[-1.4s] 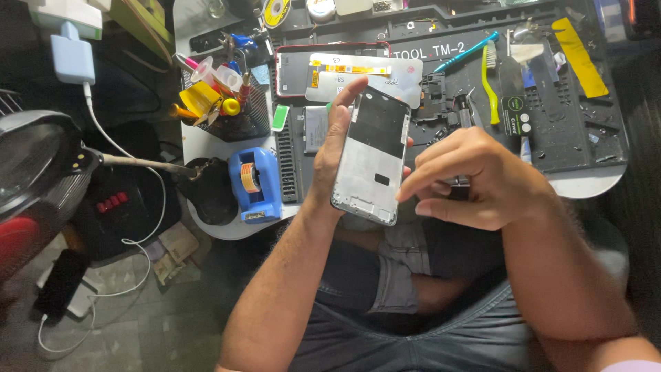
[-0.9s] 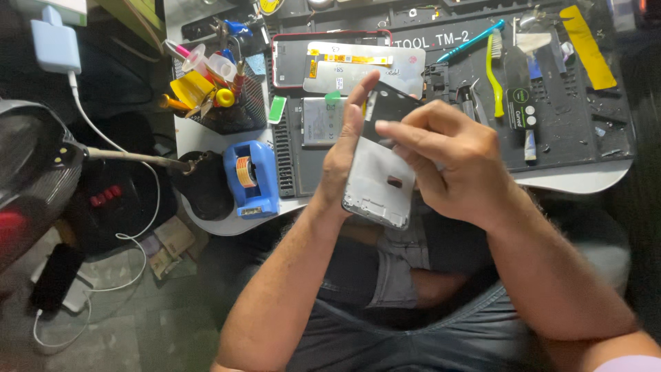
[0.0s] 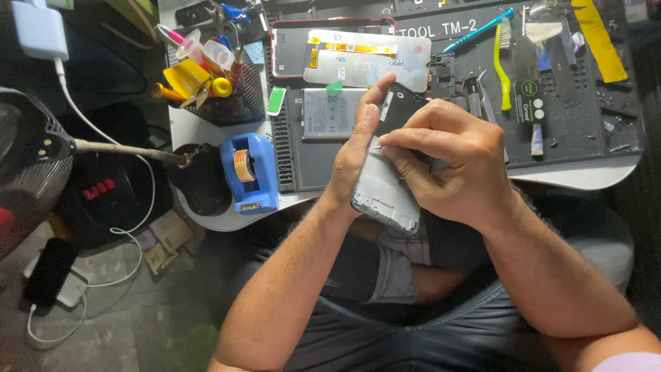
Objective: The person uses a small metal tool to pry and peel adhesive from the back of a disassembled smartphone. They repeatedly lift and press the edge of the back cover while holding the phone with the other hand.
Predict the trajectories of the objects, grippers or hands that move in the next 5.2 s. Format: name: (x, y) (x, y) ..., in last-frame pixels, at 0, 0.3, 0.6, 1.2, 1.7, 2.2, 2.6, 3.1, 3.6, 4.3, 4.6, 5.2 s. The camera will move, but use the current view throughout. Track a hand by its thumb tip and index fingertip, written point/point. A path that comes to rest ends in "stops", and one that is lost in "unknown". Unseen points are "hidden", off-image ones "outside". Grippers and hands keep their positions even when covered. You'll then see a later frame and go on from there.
silver and black smartphone frame: (393, 160) (392, 160) (391, 162) (390, 160) (392, 160) (391, 161) (390, 159) (392, 161) (389, 162) (407, 191) (407, 192) (399, 183)
left hand: (374, 106)/(394, 76) (376, 108)/(396, 77) (378, 109)/(398, 78) (378, 107)/(398, 79) (379, 109)/(399, 78) (379, 108)/(398, 78) (375, 107)/(397, 78) (376, 106)/(398, 78) (375, 104)/(400, 78) (435, 154)/(440, 103) (441, 171)/(441, 111) (413, 120)/(442, 90)
right hand: (389, 142)/(382, 141) (387, 141)/(380, 144) (384, 146)/(377, 154) (387, 139)/(380, 143) (390, 136)/(380, 143) (382, 140)/(377, 148) (385, 137)/(377, 142) (385, 141)/(378, 146) (392, 136)/(386, 137) (381, 181)/(381, 166) (399, 164)/(375, 173) (391, 169)/(388, 171)

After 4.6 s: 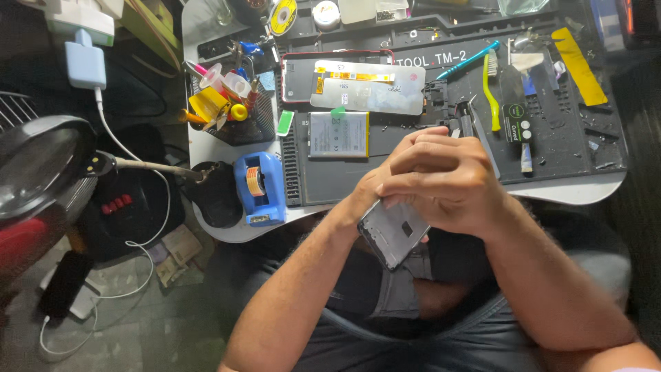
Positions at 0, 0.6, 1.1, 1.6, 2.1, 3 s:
silver and black smartphone frame: (406, 207) (398, 198) (373, 155) (392, 165) (396, 168) (395, 175)
left hand: (437, 187)/(436, 132) (409, 140)/(436, 114) (339, 115)/(363, 80) (356, 120)/(380, 87) (379, 120)/(406, 107) (379, 131)/(394, 98)
right hand: (395, 179)/(374, 188) (388, 184)/(386, 186) (402, 194)/(421, 208) (407, 194)/(388, 170) (397, 166)/(379, 158) (388, 162)/(383, 168)

